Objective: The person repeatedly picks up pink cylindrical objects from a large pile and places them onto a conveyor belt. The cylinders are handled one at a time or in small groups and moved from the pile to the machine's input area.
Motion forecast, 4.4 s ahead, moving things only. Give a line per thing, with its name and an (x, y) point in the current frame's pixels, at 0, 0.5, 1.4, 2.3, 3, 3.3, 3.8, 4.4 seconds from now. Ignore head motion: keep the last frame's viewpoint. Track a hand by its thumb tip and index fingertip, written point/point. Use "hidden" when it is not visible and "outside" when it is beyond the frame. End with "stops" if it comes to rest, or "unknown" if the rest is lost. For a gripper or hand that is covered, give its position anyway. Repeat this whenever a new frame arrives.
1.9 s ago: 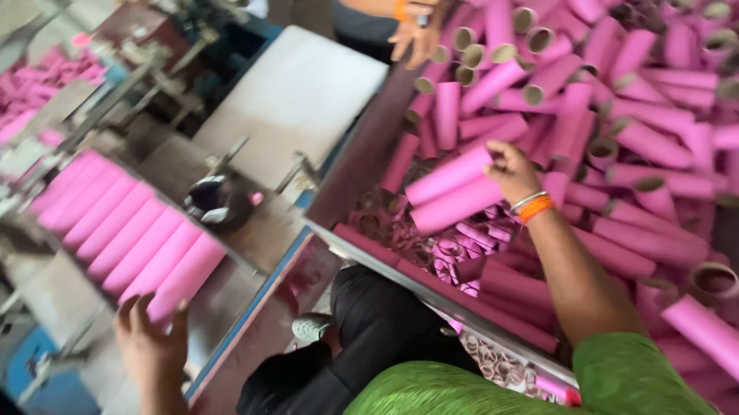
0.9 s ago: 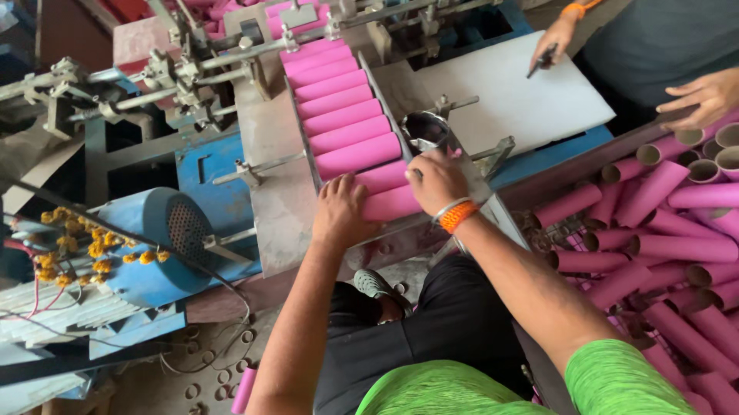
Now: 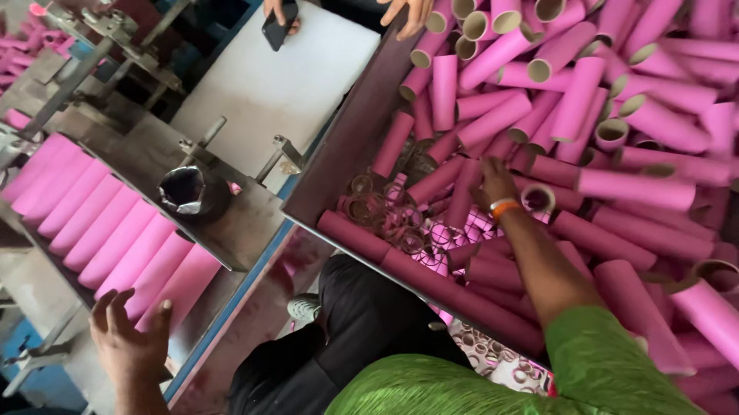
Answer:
pair of pink tubes: (173, 280) (162, 270) (152, 262) (108, 242) stops
pair of pink tubes: hidden hidden (359, 128) (195, 277) (165, 290) (157, 279) (147, 273) (145, 267)
pair of pink tubes: hidden hidden hidden hidden hidden hidden (440, 187) (368, 143)
left hand: (169, 303)/(130, 301) (179, 308)/(143, 299) (147, 304)/(113, 302) (199, 319)/(158, 299) (162, 313)/(129, 307) (163, 311)/(126, 308) (155, 309)/(110, 306) (148, 305)/(108, 298)
right hand: (470, 188)/(481, 162) (450, 175)/(457, 158) (380, 108)/(383, 73) (323, 173)/(322, 160) (501, 191)/(513, 160) (481, 192)/(477, 165) (444, 177)/(442, 173) (400, 124)/(400, 99)

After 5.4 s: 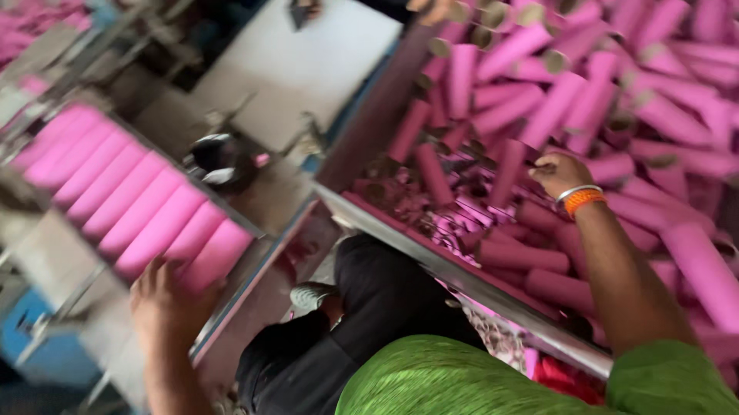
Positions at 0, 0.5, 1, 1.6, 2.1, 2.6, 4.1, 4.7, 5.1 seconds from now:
pair of pink tubes: (201, 248) (175, 246) (165, 233) (166, 237) (147, 219) (88, 190) stops
pair of pink tubes: hidden hidden hidden hidden (378, 117) (201, 226) (151, 215) (158, 218) (100, 205)
pair of pink tubes: hidden hidden hidden hidden hidden hidden hidden (456, 116) (206, 211)
left hand: (220, 282)/(175, 260) (199, 272)/(146, 256) (196, 272)/(144, 254) (187, 276)/(130, 268) (167, 264)/(123, 251) (214, 267)/(165, 243) (191, 262)/(145, 236) (187, 250)/(134, 236) (202, 272)/(142, 244)
right hand: (529, 174)/(536, 171) (493, 155)/(503, 134) (435, 145)/(429, 142) (437, 181)/(432, 181) (411, 91)/(407, 64) (234, 171)/(227, 168) (489, 195)/(489, 217) (487, 81)/(484, 72) (217, 168)/(208, 152)

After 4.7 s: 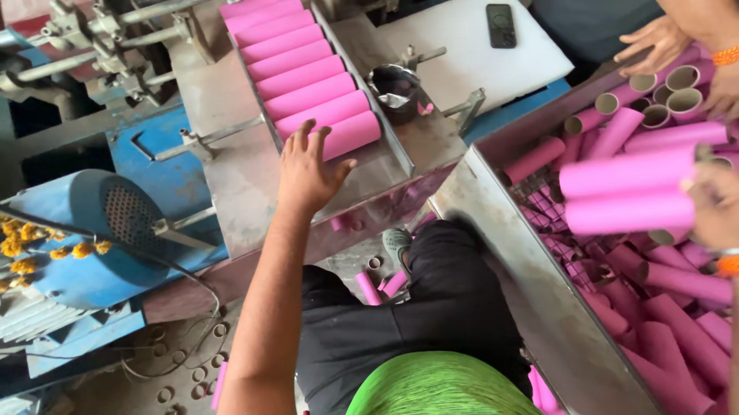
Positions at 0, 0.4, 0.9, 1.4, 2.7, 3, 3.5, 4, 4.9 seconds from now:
pair of pink tubes: (329, 126) (302, 89) stops
pair of pink tubes: (630, 193) (385, 142) (343, 154) (348, 147) (338, 120) (329, 126) (302, 111) (293, 81) (293, 81)
single pink tube: hidden hidden hidden hidden hidden hidden hidden (560, 141) (321, 162)
left hand: (352, 162)/(326, 126) (365, 185)/(338, 135) (341, 191)/(330, 149) (340, 175)/(322, 129) (332, 160)/(292, 123) (331, 160)/(290, 125) (320, 158)/(284, 132) (326, 205)/(296, 182) (365, 177)/(348, 135)
right hand: (685, 180)/(683, 171) (416, 114)/(419, 99) (541, 171)/(547, 159) (604, 275)/(609, 265) (543, 226)/(539, 217) (543, 223)/(548, 214) (549, 216)/(547, 217) (608, 122)/(602, 112) (584, 221)/(588, 213)

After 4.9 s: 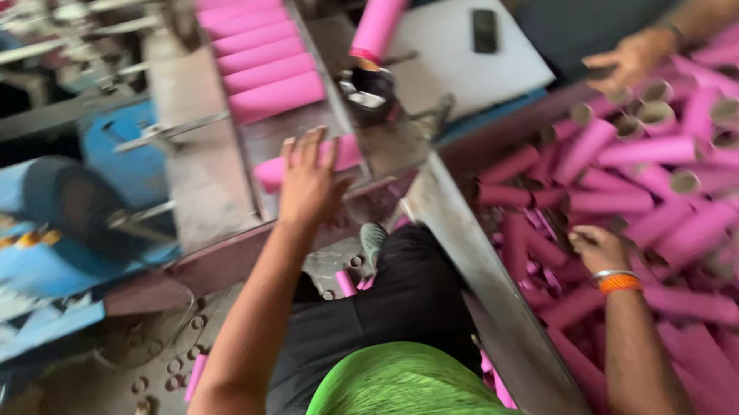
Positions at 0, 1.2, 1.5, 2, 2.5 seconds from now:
single pink tube: (307, 164) (297, 106) stops
pair of pink tubes: hidden hidden (626, 168) (412, 155) (336, 155)
left hand: (350, 181)/(334, 138) (295, 212)/(248, 176) (291, 214)/(243, 180) (266, 192)/(224, 166) (325, 198)/(309, 128)
right hand: (570, 235)/(574, 227) (549, 221)/(554, 219) (670, 159)/(669, 159) (456, 132)/(459, 108) (372, 129)/(377, 116)

